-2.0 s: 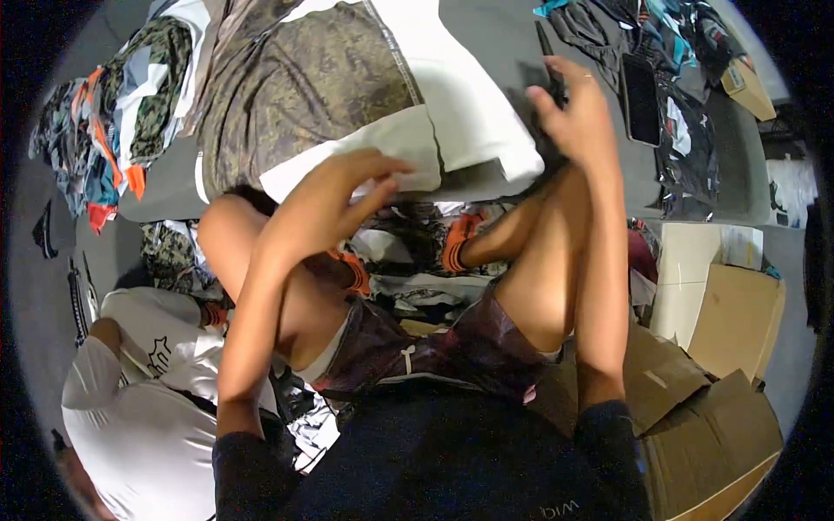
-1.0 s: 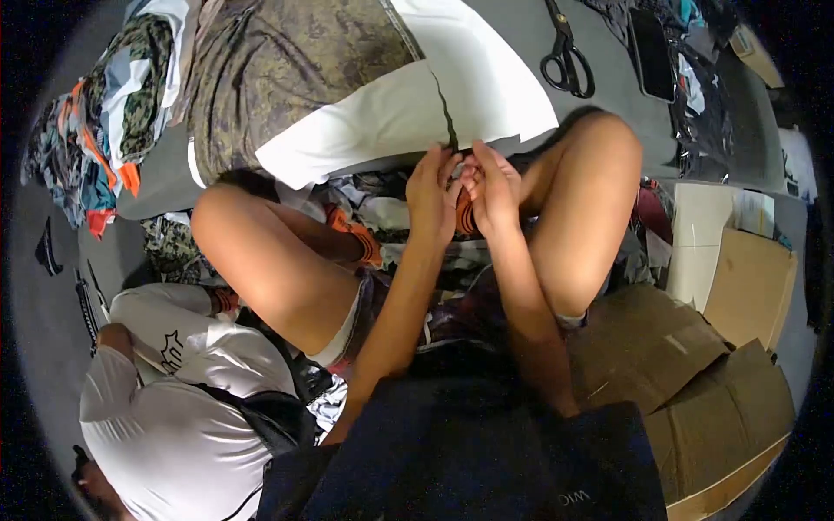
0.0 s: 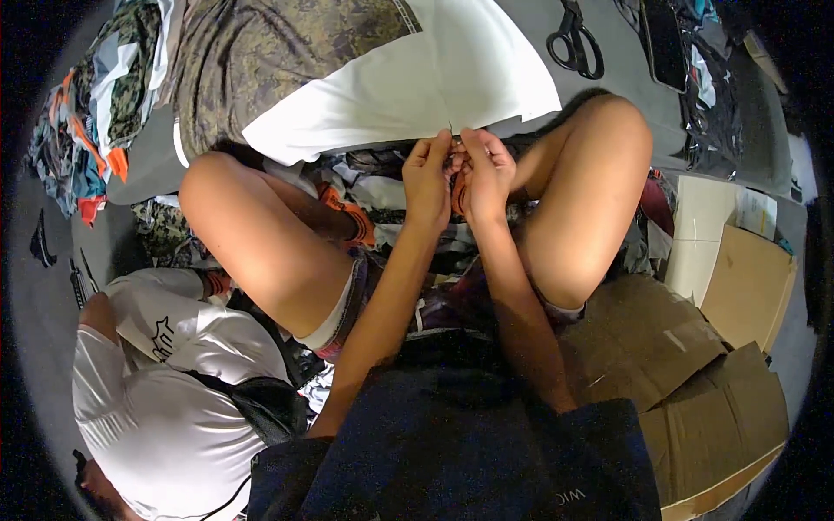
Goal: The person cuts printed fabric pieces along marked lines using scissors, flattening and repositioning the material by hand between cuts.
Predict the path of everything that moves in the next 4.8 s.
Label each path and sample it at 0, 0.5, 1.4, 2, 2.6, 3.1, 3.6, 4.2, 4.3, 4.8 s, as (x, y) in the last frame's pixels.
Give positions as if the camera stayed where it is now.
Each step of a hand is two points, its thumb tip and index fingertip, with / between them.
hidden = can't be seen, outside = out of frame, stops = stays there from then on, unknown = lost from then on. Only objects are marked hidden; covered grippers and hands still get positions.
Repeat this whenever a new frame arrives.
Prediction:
large black tailor scissors: (572, 23) (572, 23) (572, 23) (572, 23) (570, 15) (573, 36) (494, 180) (454, 185) (454, 187) (453, 162)
camouflage printed fabric with white border: (341, 36) (341, 37) (341, 39) (334, 18) (332, 17) (332, 31) (338, 43) (322, 35) (328, 38) (328, 42)
left hand: (441, 134)/(449, 143) (444, 135)/(451, 141) (448, 142)/(456, 149) (373, 66)/(353, 17) (400, 116)/(396, 75) (437, 149)/(440, 133) (264, 72)/(245, 38) (396, 91)/(395, 16) (400, 91)/(396, 14) (400, 93)/(407, 16)
right hand: (467, 135)/(464, 135) (470, 134)/(466, 134) (475, 137)/(477, 133) (448, 13)/outside (570, 44)/(579, 35) (572, 63)/(573, 73) (475, 249)/(477, 252) (456, 258)/(471, 262) (452, 253)/(469, 257) (445, 223)/(458, 231)

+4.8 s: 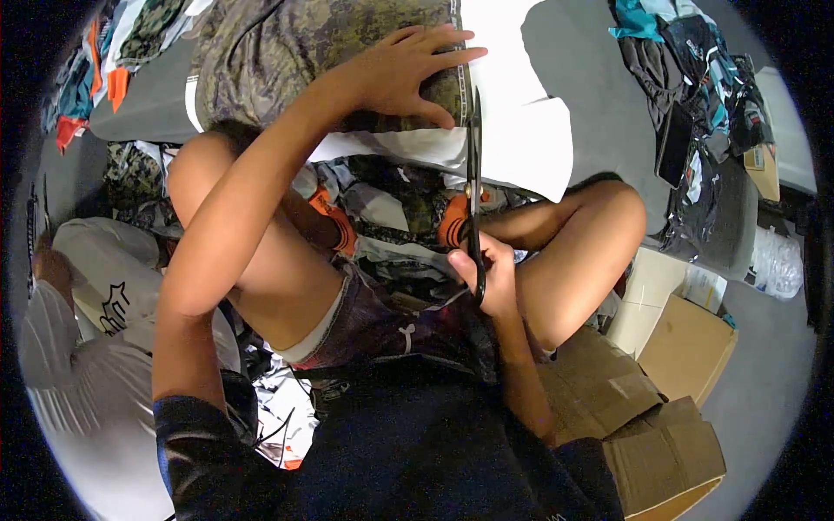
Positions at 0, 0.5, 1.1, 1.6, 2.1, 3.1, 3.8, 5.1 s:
large black tailor scissors: (474, 202) (476, 187) (475, 186) (473, 187) (475, 190) (472, 205) (463, 235) (456, 229)
camouflage printed fabric with white border: (388, 42) (388, 44) (391, 44) (391, 44) (391, 43) (390, 42) (401, 49) (408, 58)
left hand: (450, 122)/(486, 55) (437, 113)/(481, 51) (441, 117)/(485, 54) (438, 115)/(483, 53) (438, 114)/(481, 53) (439, 114)/(480, 52) (430, 115)/(456, 52) (394, 49)/(395, 6)
right hand: (452, 255)/(461, 265) (451, 241)/(463, 255) (447, 237)/(457, 253) (448, 240)/(459, 256) (449, 240)/(462, 262) (452, 252)/(459, 272) (446, 295)/(458, 303) (429, 292)/(443, 288)

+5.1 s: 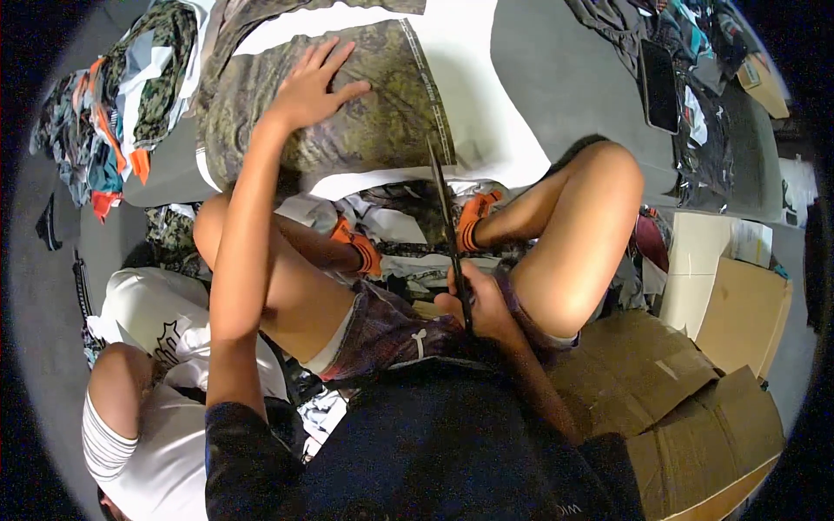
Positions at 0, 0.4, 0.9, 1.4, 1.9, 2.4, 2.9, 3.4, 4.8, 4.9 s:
large black tailor scissors: (450, 232) (451, 222) (465, 226) (459, 224) (457, 197) stops
left hand: (353, 86)/(342, 47) (421, 45)/(406, 14) (421, 27)/(412, 13) (395, 143)/(401, 61) (407, 137)/(412, 57) (415, 129)/(431, 63) (417, 131)/(432, 70) (418, 136)/(434, 71) unknown
right hand: (436, 296)/(451, 290) (439, 294)/(456, 289) (450, 285)/(463, 283) (446, 277)/(461, 277) (440, 250)/(450, 258) (439, 250)/(453, 264) (442, 247)/(453, 264) (442, 249)/(453, 270) stops

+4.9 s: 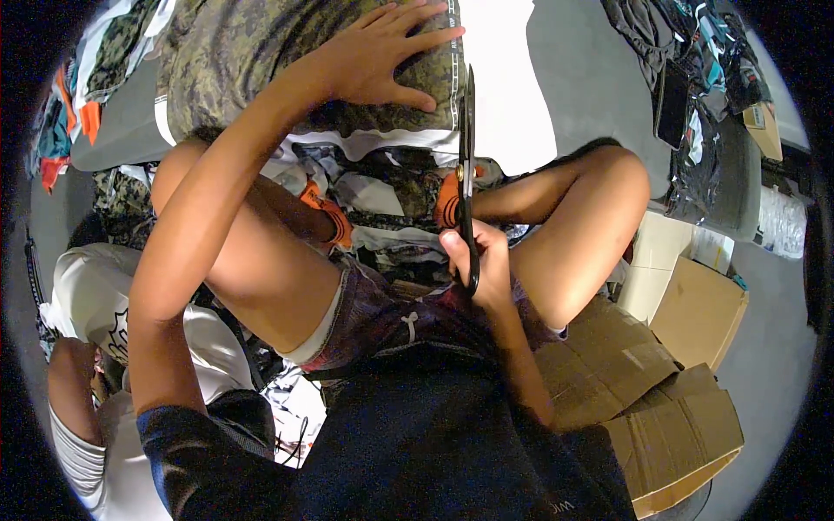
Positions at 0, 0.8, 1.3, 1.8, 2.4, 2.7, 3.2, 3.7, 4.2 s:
large black tailor scissors: (467, 180) (466, 169) (467, 169) (466, 170) (469, 163) (469, 148) (470, 146) (469, 146) (465, 166)
right hand: (445, 235)/(450, 253) (445, 220)/(450, 244) (447, 222)/(455, 248) (446, 223)/(457, 253) (444, 216)/(458, 248) (445, 198)/(464, 235) (447, 194)/(469, 233) (447, 197)/(470, 236) (442, 223)/(461, 252)

